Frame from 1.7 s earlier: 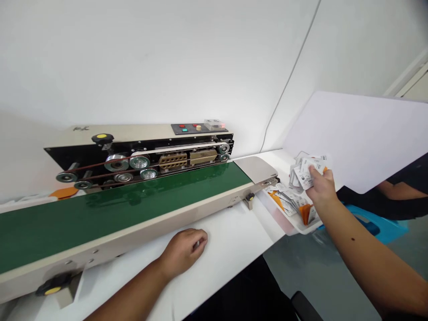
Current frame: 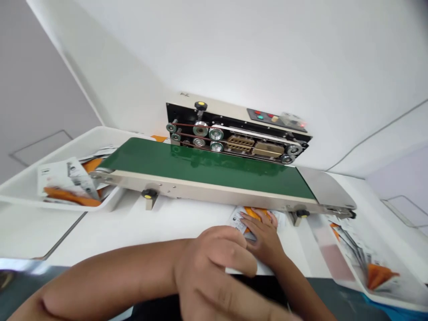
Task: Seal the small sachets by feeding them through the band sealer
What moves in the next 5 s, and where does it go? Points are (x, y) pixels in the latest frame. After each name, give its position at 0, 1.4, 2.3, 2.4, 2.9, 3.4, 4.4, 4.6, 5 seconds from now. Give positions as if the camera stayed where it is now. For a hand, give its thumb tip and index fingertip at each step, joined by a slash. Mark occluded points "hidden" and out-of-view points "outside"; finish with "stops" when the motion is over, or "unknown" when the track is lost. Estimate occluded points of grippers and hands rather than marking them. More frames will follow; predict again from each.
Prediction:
white sachet with pink print: hidden (318, 165) (265, 156) stops
white sachet with black print: hidden hidden hidden hidden (240, 217) (247, 218) (272, 206) (321, 161) (301, 162)
right hand: (244, 233)/(242, 222) (320, 171)/(323, 167) (258, 223)/(250, 219) (249, 227)/(241, 222) (253, 219)/(248, 212) (255, 218)/(251, 218) (281, 205)/(276, 204) (323, 170)/(324, 168) (304, 169)/(305, 168)

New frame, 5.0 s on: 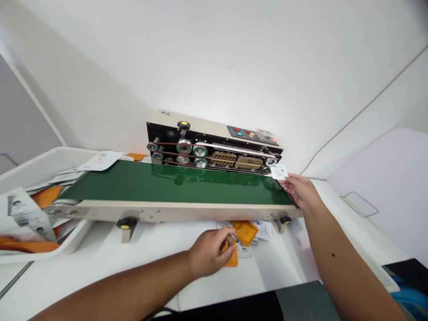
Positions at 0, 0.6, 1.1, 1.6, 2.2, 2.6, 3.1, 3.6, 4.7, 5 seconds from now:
white sachet with black print: (279, 172) (257, 172) (257, 172) (257, 172) (257, 172) (257, 172) (257, 172) hidden hidden hidden
orange sachet: (230, 256) (230, 256) (233, 244) (234, 233) (237, 249) (290, 167) (284, 170) (273, 171) (232, 168) (232, 168)
white sachet with pink print: hidden hidden hidden hidden hidden (243, 250) (243, 250) (243, 250) (231, 231) (232, 236)
left hand: (232, 248)/(235, 239) (233, 265)/(240, 239) (229, 252)/(240, 240) (228, 234)/(228, 228) (232, 245)/(231, 240) (231, 248)/(235, 237) (232, 252)/(237, 246) (233, 252)/(238, 249) (234, 245)/(234, 248) (226, 234)/(231, 232)
right hand: (282, 179)/(283, 177) (271, 212)/(266, 204) (246, 229)/(239, 226) (243, 231)/(241, 236) (245, 246)/(245, 248) (295, 172)/(299, 172) (289, 175)/(293, 170) (279, 176)/(279, 171) (241, 253)/(233, 230) (236, 236)/(233, 239)

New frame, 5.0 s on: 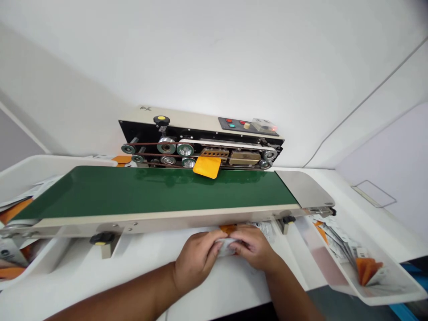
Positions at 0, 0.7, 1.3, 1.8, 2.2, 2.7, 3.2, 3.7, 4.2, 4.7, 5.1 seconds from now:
white sachet with pink print: (226, 246) (259, 238) (291, 163) (283, 167) (272, 168) (248, 168) stops
orange sachet: hidden (228, 243) (228, 243) (228, 243) (228, 243) (228, 243) (230, 238) (229, 237) (230, 233) (229, 242) (230, 245)
left hand: (219, 244)/(225, 241) (223, 248)/(220, 240) (225, 259)/(225, 255) (225, 260)/(227, 259) (225, 260)/(228, 257) (229, 277)/(239, 247) (229, 251)/(234, 249) (221, 244)/(223, 250) (216, 237)/(219, 228) (217, 237)/(214, 238) (225, 246)/(226, 244)
right hand: (230, 245)/(228, 248) (262, 228)/(258, 227) (292, 171)/(297, 170) (288, 172)/(291, 169) (283, 170)/(283, 167) (241, 234)/(231, 231) (239, 238)/(230, 235) (232, 250)/(226, 235) (236, 239)/(233, 218) (237, 236)/(235, 229) (234, 247)/(231, 233)

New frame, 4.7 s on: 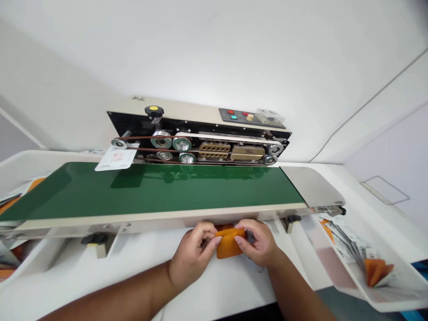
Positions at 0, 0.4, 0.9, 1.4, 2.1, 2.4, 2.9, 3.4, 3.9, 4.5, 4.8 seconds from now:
orange sachet: (229, 243) (231, 246) (233, 248) (234, 248) (325, 156) (293, 164) (286, 163) (263, 164) stops
orange sachet: hidden (222, 230) (222, 230) (222, 230) (222, 230) (222, 230) (222, 230) (222, 230) (222, 230) (232, 245) (230, 245)
left hand: (216, 237)/(214, 238) (225, 246)/(226, 244) (224, 248)/(229, 236) (223, 247)/(221, 244) (224, 258)/(224, 251) (224, 261)/(226, 255) (224, 263)/(226, 258) (228, 266)/(232, 256) (231, 285)/(243, 251) (229, 266)/(235, 239) (231, 263)/(232, 251)
right hand: (238, 237)/(236, 230) (235, 249)/(231, 233) (240, 240)/(232, 238) (238, 241)/(232, 240) (329, 166)/(327, 159) (301, 169)/(299, 166) (292, 166)/(293, 163) (296, 174)/(298, 167) (246, 234)/(237, 230) stops

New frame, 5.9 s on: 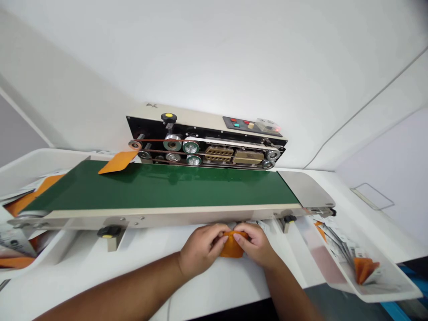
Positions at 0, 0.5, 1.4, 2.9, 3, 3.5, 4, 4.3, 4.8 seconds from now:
orange sachet: (232, 244) (241, 255) (276, 167) (202, 160) stops
white sachet with pink print: hidden hidden (247, 260) (247, 260) (247, 262) (240, 242) (236, 236) (235, 237) (236, 241)
left hand: (225, 237)/(229, 235) (225, 247)/(226, 242) (225, 255)/(233, 253) (233, 274)/(242, 253) (231, 262)/(238, 256) (225, 238)/(232, 239) (224, 237)/(228, 234) (223, 234)/(222, 233) (228, 245)/(231, 240)
right hand: (234, 236)/(233, 241) (241, 240)/(241, 243) (281, 168)/(283, 167) (241, 226)/(234, 239) (241, 227)/(234, 240) (251, 260)/(232, 237) (242, 235)/(240, 220) (246, 232)/(243, 228) (246, 231)/(247, 231)

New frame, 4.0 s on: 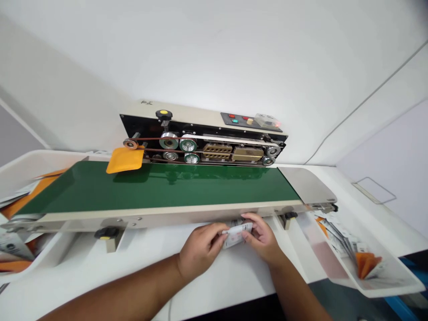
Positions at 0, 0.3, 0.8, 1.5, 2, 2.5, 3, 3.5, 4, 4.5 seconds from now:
bunch of white and orange sachets: (237, 223) (237, 223) (237, 223) (237, 223) (237, 223) (237, 223) (237, 223) (237, 223) (247, 234) (233, 230)
white sachet with pink print: (237, 235) (235, 235) (237, 239) (281, 202) (287, 161) (280, 163) (263, 163) (239, 163) stops
white sachet with pink print: hidden hidden hidden hidden hidden hidden hidden hidden (247, 237) (242, 248)
left hand: (224, 235)/(229, 232) (223, 232)/(223, 232) (229, 244)/(232, 238) (229, 250)/(232, 239) (231, 254)/(233, 247) (231, 255)/(234, 251) (230, 252)/(233, 251) (230, 250)/(232, 252) (230, 252)/(235, 248) (230, 248)/(237, 234)
right hand: (242, 233)/(240, 218) (247, 230)/(243, 226) (247, 229)/(248, 229) (287, 204)/(284, 203) (290, 168)/(293, 165) (284, 170)/(288, 170) (275, 166)/(276, 162) (253, 236)/(250, 221) (245, 241)/(239, 228) (241, 251)/(241, 249)

